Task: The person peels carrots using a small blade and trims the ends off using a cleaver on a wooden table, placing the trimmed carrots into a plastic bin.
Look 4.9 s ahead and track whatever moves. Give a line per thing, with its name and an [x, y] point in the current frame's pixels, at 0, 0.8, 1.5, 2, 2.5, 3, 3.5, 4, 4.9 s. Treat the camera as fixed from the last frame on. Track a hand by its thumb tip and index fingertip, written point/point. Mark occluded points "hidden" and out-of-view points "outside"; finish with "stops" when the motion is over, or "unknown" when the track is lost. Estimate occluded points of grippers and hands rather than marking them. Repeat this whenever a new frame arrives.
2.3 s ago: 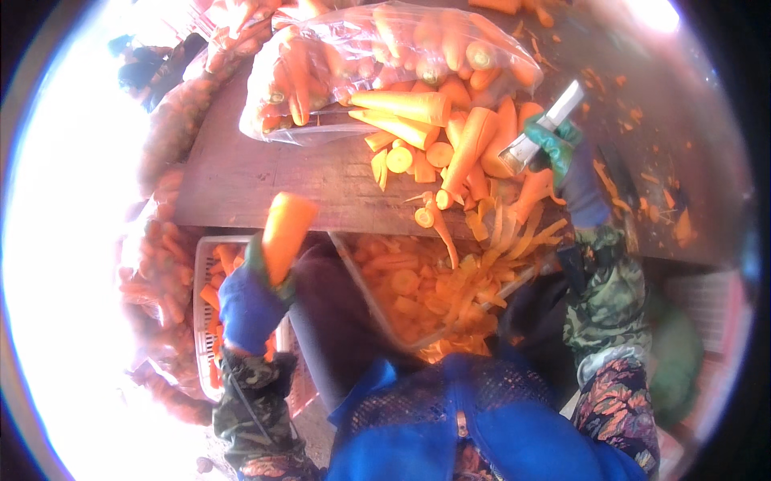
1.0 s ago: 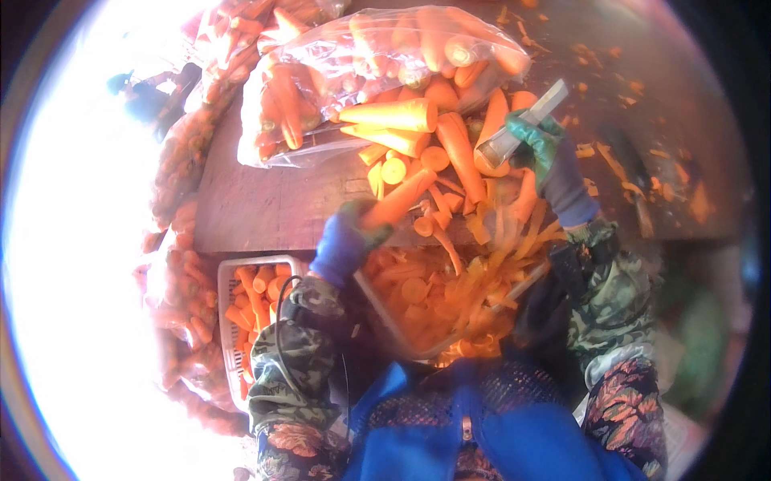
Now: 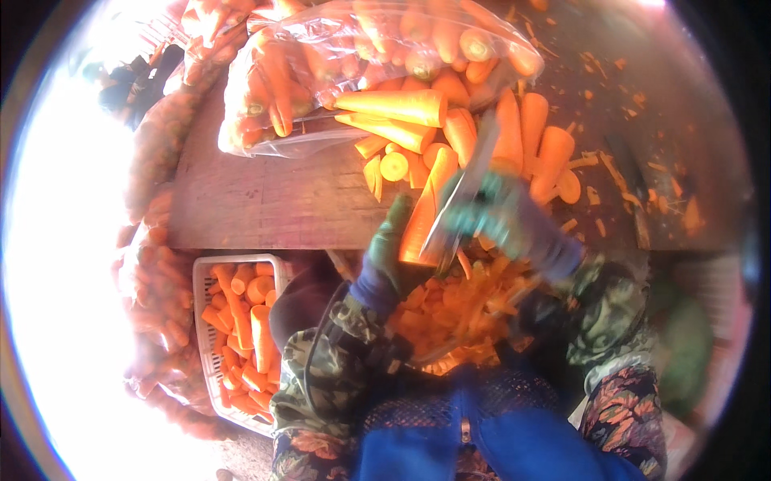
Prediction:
metal peeler blade: [464, 186] [538, 109] [478, 196] [492, 188] [497, 162] [505, 150] [500, 156] [496, 170] [549, 115]
slender trimmed carrot: [429, 207] [436, 209] [448, 220] [455, 220] [450, 229] [451, 226] [454, 217] [451, 222] [458, 246]
left hand: [409, 210]/[445, 211] [414, 200]/[459, 213] [427, 206]/[463, 213] [428, 210]/[463, 213] [430, 204]/[465, 218] [424, 210]/[464, 224] [418, 202]/[460, 216] [418, 204]/[465, 216] [457, 254]/[463, 235]
right hand: [454, 203]/[447, 198] [515, 139]/[509, 126] [477, 202]/[468, 189] [487, 191]/[481, 180] [498, 178]/[489, 172] [489, 166]/[483, 152] [477, 178]/[470, 170] [483, 182]/[476, 169] [528, 131]/[523, 125]

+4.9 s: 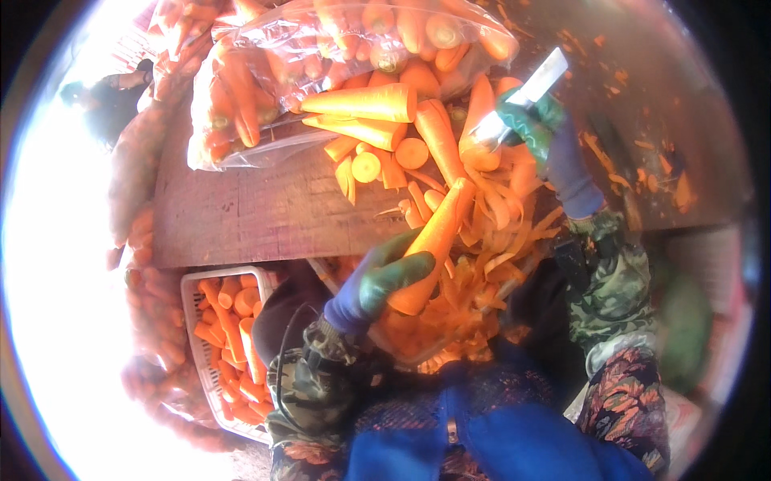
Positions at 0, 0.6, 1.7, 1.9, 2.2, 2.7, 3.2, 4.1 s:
metal peeler blade: [520, 97] [464, 174] [508, 118] [471, 149] [510, 117] [555, 98] [582, 115] [501, 143]
slender trimmed carrot: [431, 247] [391, 218] [421, 244] [428, 239] [413, 263] [273, 304] hidden hidden
large tapered carrot: [479, 123] [479, 123] [479, 123] [479, 123] [479, 123] [479, 123] [479, 123] [438, 220]
left hand: [430, 256]/[438, 233] [438, 238]/[438, 224] [434, 271]/[405, 245] [444, 265]/[426, 257] [424, 271]/[438, 278] [258, 306]/[294, 287] [390, 199]/[382, 177] [405, 202]/[444, 215]
right hand: [499, 117]/[494, 111] [461, 176]/[459, 180] [485, 142]/[475, 136] [460, 164]/[455, 161] [492, 130]/[488, 128] [546, 97]/[541, 89] [574, 110]/[571, 106] [494, 142]/[487, 137]

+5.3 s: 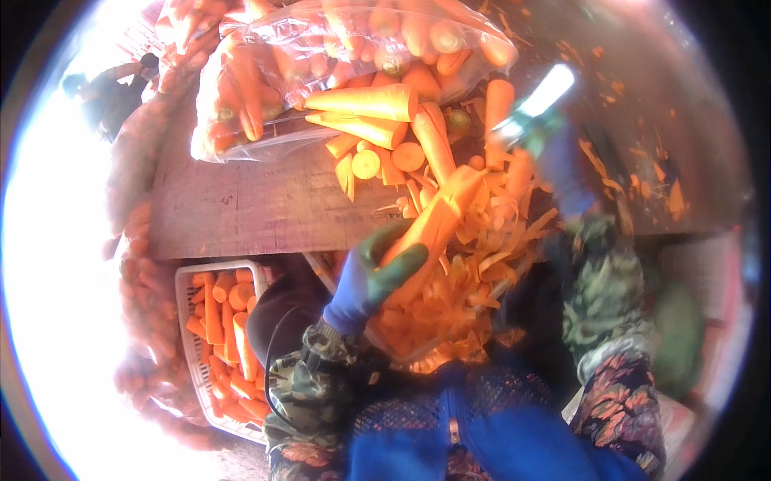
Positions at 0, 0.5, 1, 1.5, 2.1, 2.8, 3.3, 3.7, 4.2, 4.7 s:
metal peeler blade: [532, 106] [544, 102] [538, 81] [512, 88] [455, 152] [457, 156] [451, 188] [455, 152] [469, 128] [516, 94]
large tapered carrot: [429, 236] [417, 233] [415, 226] [416, 216] [405, 213] [414, 222] [412, 219] [392, 211] [402, 212] [404, 219]
left hand: [421, 251]/[416, 226] [405, 242]/[411, 227] [377, 225]/[418, 229] [387, 220]/[427, 221] [366, 211]/[424, 213] [385, 222]/[427, 228] [375, 215]/[424, 216] [374, 213]/[414, 210] [374, 221]/[425, 225] [367, 222]/[430, 224]
right hand: [517, 123]/[514, 118] [525, 108]/[520, 105] [519, 87]/[512, 83] [481, 128]/[474, 122] [455, 176]/[440, 166] [457, 160]/[449, 156] [443, 207]/[433, 196] [449, 174]/[438, 167] [469, 142]/[457, 137] [499, 103]/[494, 93]

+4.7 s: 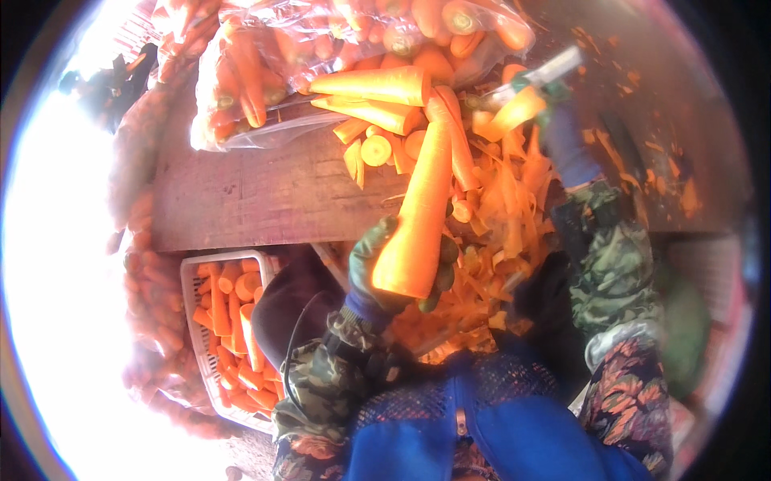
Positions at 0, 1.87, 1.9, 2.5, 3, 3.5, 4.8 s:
metal peeler blade: [535, 79] [446, 205] [447, 190] [512, 101] [471, 147] [479, 120] [547, 98]
large tapered carrot: [418, 210] [416, 238] [417, 243] [422, 214] [415, 220] [463, 235] [444, 208]
left hand: [378, 213]/[444, 215] [387, 213]/[450, 223] [390, 213]/[453, 226] [434, 247]/[435, 206] [443, 237]/[428, 191] [453, 283]/[466, 242] [447, 249]/[418, 201]
right hand: [517, 88]/[512, 77] [452, 208]/[438, 197] [461, 190]/[449, 178] [507, 106]/[502, 102] [477, 145]/[456, 150] [474, 125]/[460, 118] [534, 105]/[528, 94]

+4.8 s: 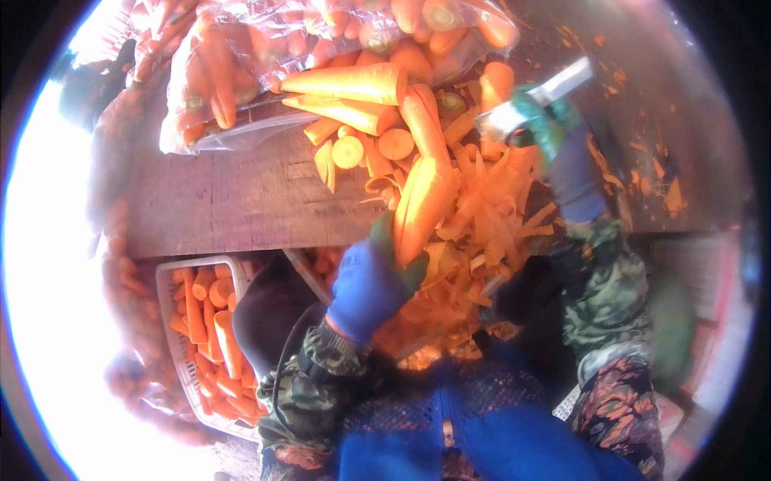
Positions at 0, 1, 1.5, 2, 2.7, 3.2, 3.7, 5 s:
metal peeler blade: [535, 99] [545, 107] [553, 110] [534, 96] [510, 151] [540, 127] [530, 119] [524, 76]
large tapered carrot: [422, 213] [425, 219] [438, 223] [286, 230] [210, 344] stops
thick carrot with a lengthwise crack: [425, 125] [425, 125] [425, 125] [425, 125] [425, 125] [433, 167] [438, 207] [411, 221]
left hand: [424, 256]/[394, 206] [426, 271]/[408, 239] [407, 264]/[398, 234] [282, 291]/[253, 255] [298, 221]/[285, 193] [423, 198]/[443, 169] [412, 209]/[440, 176] [385, 198]/[426, 213]
right hand: [520, 106]/[514, 94] [524, 119]/[514, 117] [525, 121]/[522, 115] [525, 98]/[520, 97] [488, 170]/[482, 163] [527, 128]/[520, 123] [523, 118]/[519, 114] [491, 98]/[490, 88]

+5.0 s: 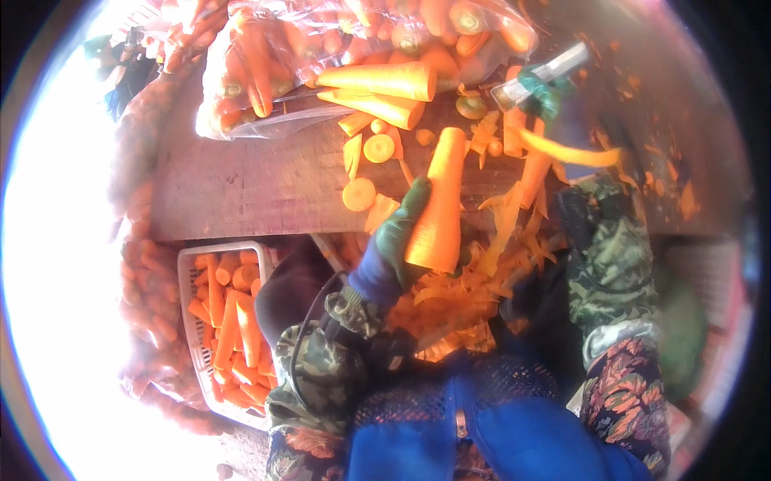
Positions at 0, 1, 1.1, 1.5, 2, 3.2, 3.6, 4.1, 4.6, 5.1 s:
metal peeler blade: [540, 77] [546, 85] [523, 102] [543, 86] [538, 85] [543, 92] [496, 137] [503, 113] [493, 148] [485, 151]
thick carrot with a lengthwise crack: [440, 202] [459, 204] [444, 196] [458, 203] [466, 202] [454, 193] [448, 200] [455, 209] [429, 196] [431, 196]
left hand: [415, 183]/[452, 200] [433, 184]/[470, 204] [418, 179]/[458, 193] [432, 183]/[472, 205] [442, 184]/[475, 209] [430, 187]/[465, 202] [460, 224]/[461, 196] [469, 243]/[461, 207] [403, 187]/[439, 202] [423, 199]/[438, 203]
right hand: [511, 97]/[509, 89] [514, 115]/[510, 95] [504, 128]/[497, 107] [525, 105]/[515, 92] [513, 108]/[507, 98] [526, 99]/[519, 90] [484, 149]/[475, 134] [497, 123]/[490, 113] [479, 169]/[471, 157] [469, 167]/[465, 159]

